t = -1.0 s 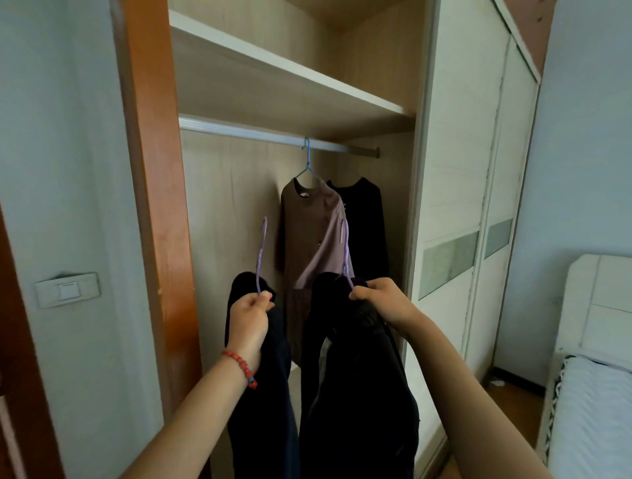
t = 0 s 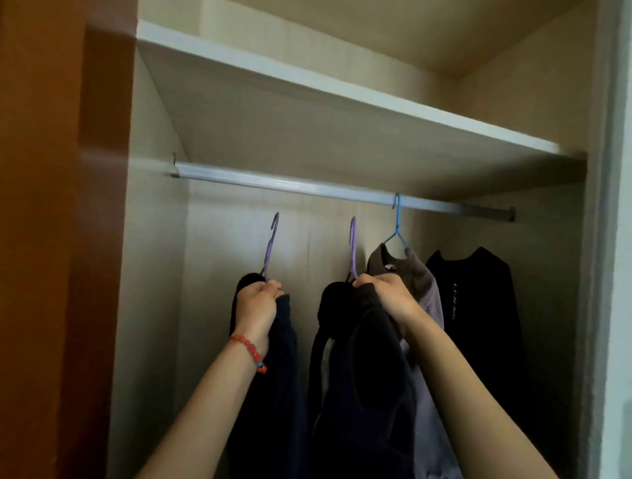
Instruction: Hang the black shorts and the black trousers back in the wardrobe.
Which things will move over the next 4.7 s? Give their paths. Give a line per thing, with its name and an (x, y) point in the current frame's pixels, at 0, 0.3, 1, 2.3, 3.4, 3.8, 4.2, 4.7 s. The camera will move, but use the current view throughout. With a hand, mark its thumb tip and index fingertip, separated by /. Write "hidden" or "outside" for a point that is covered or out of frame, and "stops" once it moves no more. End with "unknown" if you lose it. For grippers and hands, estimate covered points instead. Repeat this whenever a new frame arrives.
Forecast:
navy-black garment on purple hanger: (269, 385) (264, 329) (238, 314) (234, 326) (210, 313) stops
black drawstring garment on purple hanger: (363, 385) (342, 332) (316, 303) (329, 328) (326, 336) (330, 339) (309, 334) (315, 334)
mauve shirt on blue hanger: (425, 316) (425, 316) (425, 316) (425, 316) (389, 353) (402, 352) (394, 343) (394, 346)
left hand: (276, 282)/(287, 289) (271, 231)/(280, 233) (250, 222)/(254, 225) (241, 233)/(237, 240) (343, 224)/(322, 238) (352, 252)/(345, 254) (338, 252)/(330, 246) (344, 251)/(337, 246)
right hand: (353, 283)/(356, 289) (339, 231)/(341, 242) (321, 210)/(322, 214) (339, 249)/(340, 248) (396, 250)/(401, 243) (414, 262)/(412, 254) (420, 265)/(406, 246) (433, 264)/(428, 256)

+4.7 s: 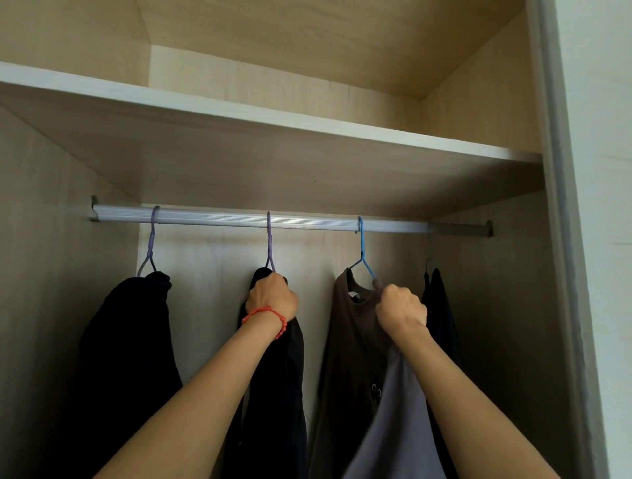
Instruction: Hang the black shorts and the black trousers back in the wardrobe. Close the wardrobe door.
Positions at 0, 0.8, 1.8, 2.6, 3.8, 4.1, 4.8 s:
black drawstring garment on purple hanger: (275, 385) (274, 391) (270, 404) (272, 449) (272, 449) (272, 449) hidden
mauve shirt on blue hanger: (373, 390) (377, 392) (366, 402) (366, 402) (366, 402) hidden hidden
white sliding wardrobe door: (597, 237) (597, 237) (597, 237) outside (489, 314) (261, 346) hidden
left hand: (282, 288)/(279, 283) (285, 299)/(284, 290) (282, 309)/(280, 310) (294, 332)/(273, 304) outside/(55, 317) outside outside
right hand: (389, 295)/(384, 286) (387, 298)/(386, 302) (417, 286)/(411, 275) (566, 326)/(612, 300) (318, 358)/(373, 315) (188, 376)/(254, 324) outside

